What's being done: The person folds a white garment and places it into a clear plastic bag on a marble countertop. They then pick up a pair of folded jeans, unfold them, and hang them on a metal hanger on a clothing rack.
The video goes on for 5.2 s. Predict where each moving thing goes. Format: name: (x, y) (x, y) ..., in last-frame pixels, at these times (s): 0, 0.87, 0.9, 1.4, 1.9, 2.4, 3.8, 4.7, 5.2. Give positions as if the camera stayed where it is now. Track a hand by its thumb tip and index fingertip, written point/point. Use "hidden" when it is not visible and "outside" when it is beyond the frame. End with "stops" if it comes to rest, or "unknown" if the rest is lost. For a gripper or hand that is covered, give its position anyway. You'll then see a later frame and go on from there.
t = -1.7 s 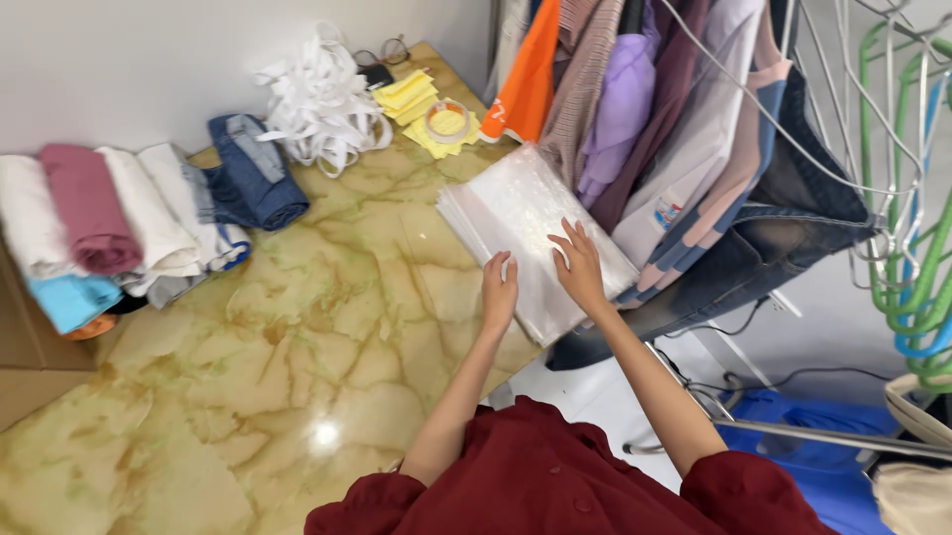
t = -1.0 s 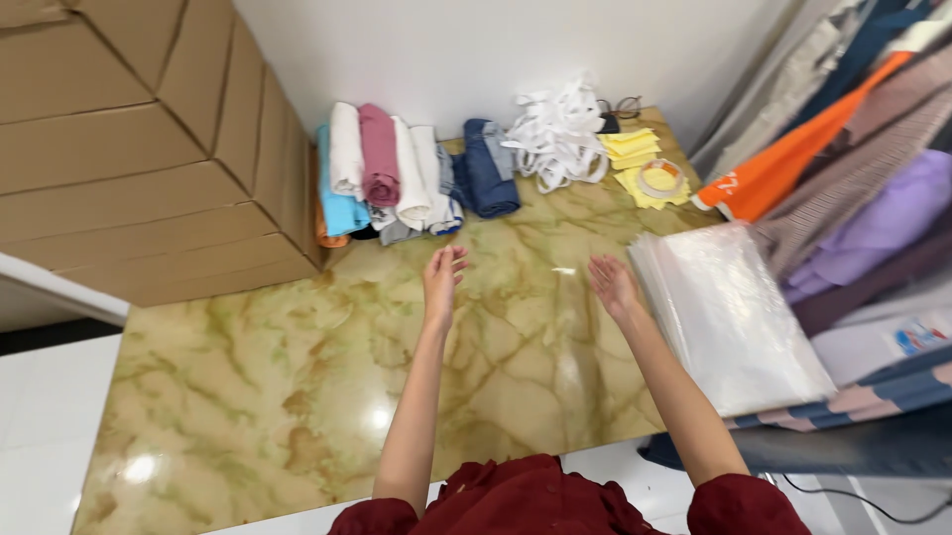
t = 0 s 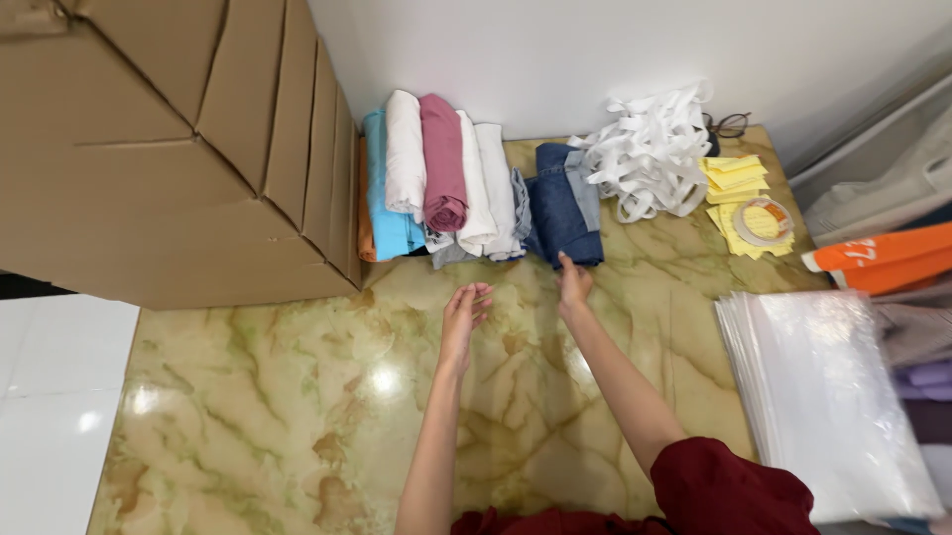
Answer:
blue denim jeans: (564, 205) (544, 369) (542, 369) (530, 383) (474, 420) (478, 428) (526, 499) outside outside
left hand: (472, 288)/(485, 288) (510, 386)/(491, 367) (508, 387)/(491, 369) (504, 397)/(493, 390) (393, 398)/(386, 382) (383, 396)/(375, 381) (465, 390)/(462, 375) outside outside
right hand: (559, 253)/(565, 265) (568, 376)/(615, 352) (563, 372)/(609, 347) (531, 403)/(544, 358) (583, 438)/(607, 414) (606, 476)/(604, 455) outside outside outside

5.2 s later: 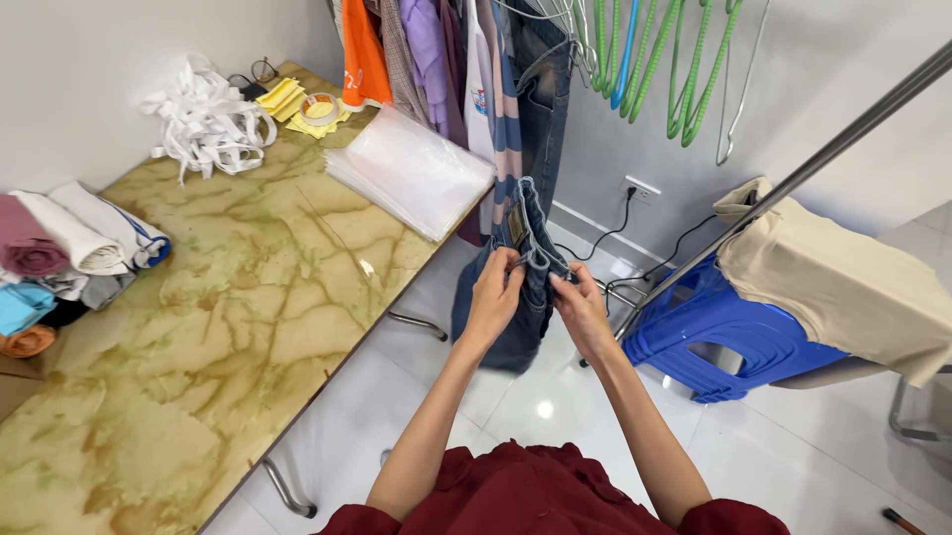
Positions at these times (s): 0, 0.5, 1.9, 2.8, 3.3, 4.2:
blue denim jeans: (518, 282) (509, 317) (524, 117) (498, 117) (482, 127) (490, 108)
left hand: (519, 265)/(519, 268) (446, 270)/(456, 272) (504, 88)/(502, 99) (457, 62)/(458, 74) (440, 61)/(442, 74) (462, 14)/(454, 14)
right hand: (554, 281)/(556, 267) (593, 276)/(593, 266) outside (565, 9)/(559, 23) (519, 18)/(513, 26) (550, 23)/(542, 17)

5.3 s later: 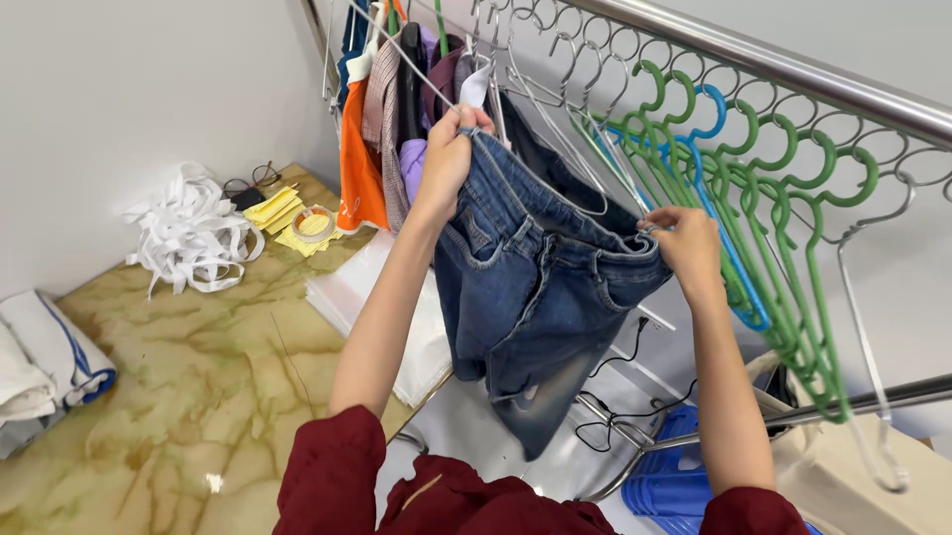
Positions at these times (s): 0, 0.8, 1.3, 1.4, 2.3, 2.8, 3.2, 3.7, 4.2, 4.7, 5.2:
blue denim jeans: (535, 282) (552, 306) (550, 299) (550, 298) (544, 300) (559, 317) (522, 311) (492, 302) (480, 291) (478, 269) (478, 260)
silver wire hanger: (483, 104) (518, 118) (516, 118) (504, 108) (465, 110) (504, 124) (505, 115) (468, 92) (433, 96) (410, 87) (403, 98)
left hand: (471, 103)/(493, 124) (535, 164)/(540, 163) (520, 158)/(529, 171) (515, 159)/(524, 168) (500, 161)/(511, 177) (527, 171)/(530, 181) (526, 172)/(535, 167) (506, 170)/(513, 173) (473, 170)/(474, 164) (440, 132)/(453, 151) (428, 140)/(443, 157)
right hand: (643, 226)/(643, 219) (621, 233)/(628, 231) (612, 238)/(619, 240) (613, 239)/(621, 240) (609, 241)/(614, 244) (651, 234)/(653, 232) (532, 175)/(550, 113) (454, 116)/(430, 93) (430, 143)/(386, 112) (515, 121)/(516, 119) (509, 127)/(496, 131)

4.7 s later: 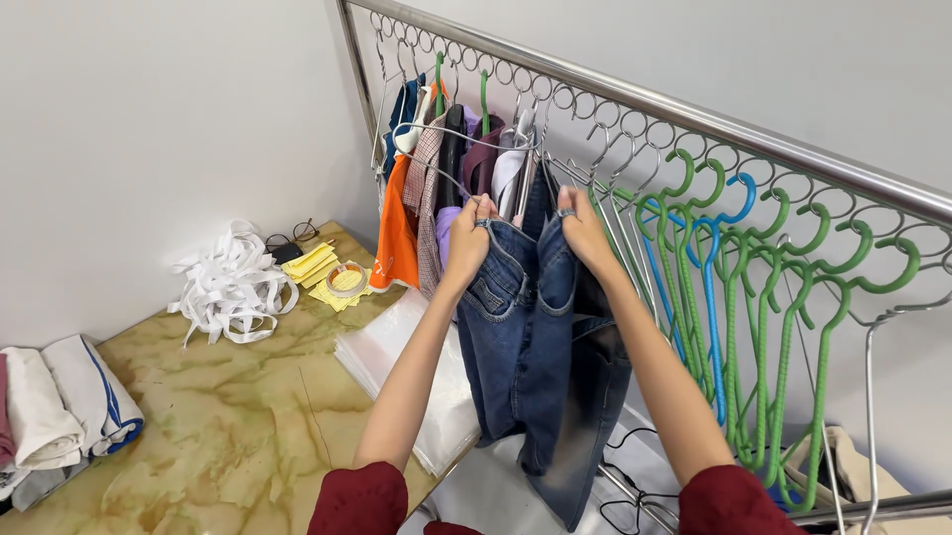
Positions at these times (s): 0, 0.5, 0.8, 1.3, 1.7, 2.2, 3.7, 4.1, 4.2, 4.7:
blue denim jeans: (518, 327) (515, 317) (507, 313) (517, 317) (521, 312) (515, 314) (544, 352) (554, 386) (561, 393) (573, 417)
silver wire hanger: hidden hidden hidden hidden hidden hidden hidden (618, 249) (618, 249) (588, 250)
silver wire hanger: (469, 160) (458, 168) (461, 163) (460, 165) (474, 151) (462, 152) (546, 213) (553, 219) stops
left hand: (487, 197)/(497, 214) (473, 203)/(485, 218) (480, 198)/(489, 202) (491, 205)/(503, 220) (498, 191)/(510, 208) (485, 193)/(496, 213) (523, 267)/(527, 243) (545, 300)/(538, 314) (555, 300)/(549, 286) (577, 339)/(575, 317)
right hand: (557, 189)/(557, 186) (549, 193)/(536, 196) (551, 191)/(538, 193) (564, 192)/(553, 185) (568, 190)/(555, 179) (556, 188)/(539, 180) (586, 254)/(571, 239) (593, 310)/(585, 304) (616, 317)/(619, 304) (588, 337)/(589, 310)

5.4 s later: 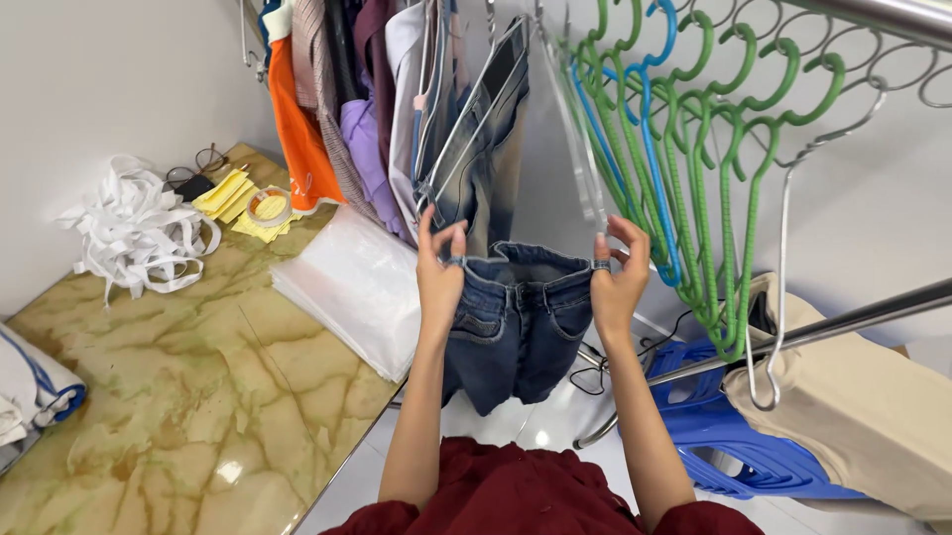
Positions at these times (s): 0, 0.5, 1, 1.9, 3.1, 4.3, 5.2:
blue denim jeans: (518, 320) (518, 329) (522, 335) (526, 317) (521, 338) (595, 409) (563, 456)
silver wire hanger: (577, 141) (520, 142) (537, 146) (521, 142) (518, 156) (680, 271) (536, 326)
left hand: (462, 234)/(434, 207) (520, 238)/(516, 217) (547, 242)/(552, 232) (534, 233)/(536, 239) (512, 240)/(518, 241) (440, 287)/(439, 274) (380, 288)/(359, 304)
right hand: (596, 237)/(608, 217) (535, 247)/(526, 227) (556, 248)/(603, 237) (562, 226)/(566, 211) (545, 244)/(532, 261) (816, 382)/(758, 385) (744, 420)/(688, 382)

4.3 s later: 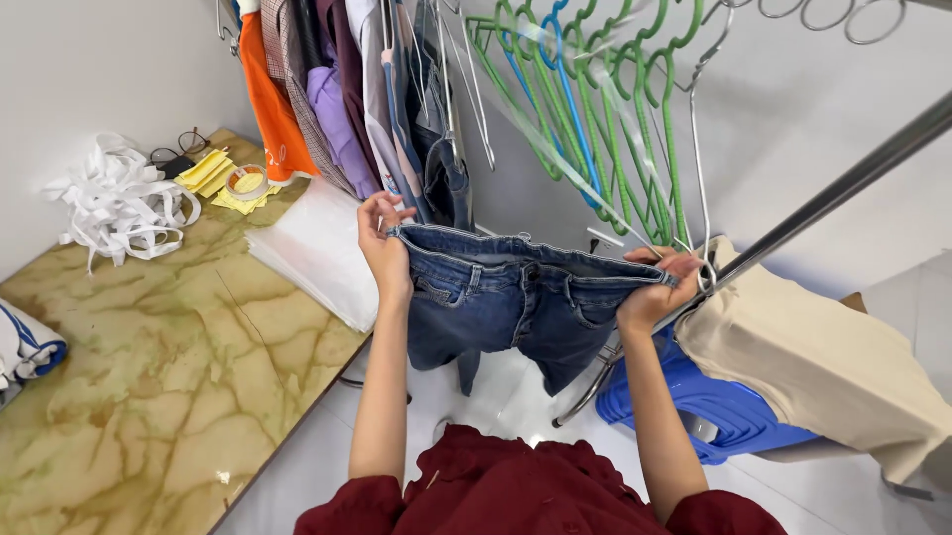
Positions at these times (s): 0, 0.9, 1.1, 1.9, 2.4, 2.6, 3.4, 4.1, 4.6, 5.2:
blue denim jeans: (518, 302) (491, 346) (487, 348) (442, 382) (378, 465) (377, 476) (396, 414) (394, 413) (371, 422) (379, 420)
silver wire hanger: (580, 171) (463, 228) (455, 243) (410, 296) (337, 350) (326, 362) (346, 319) (383, 302) (406, 329) (417, 338)
left hand: (381, 202)/(383, 195) (332, 211)/(317, 232) (348, 220)/(323, 242) (325, 244)/(307, 261) (254, 302)/(236, 308) (255, 307)/(237, 312) (243, 274)/(221, 290) (220, 281)/(239, 302) (217, 307)/(246, 314) (271, 315)/(274, 323)
right hand: (695, 256)/(655, 272) (624, 277)/(588, 261) (628, 286)/(569, 268) (521, 408)/(516, 414) (446, 424)/(424, 408) (437, 449)/(421, 452) (516, 399)/(465, 390) (528, 386)/(523, 377) (422, 336)/(435, 320) (422, 332)/(416, 344)

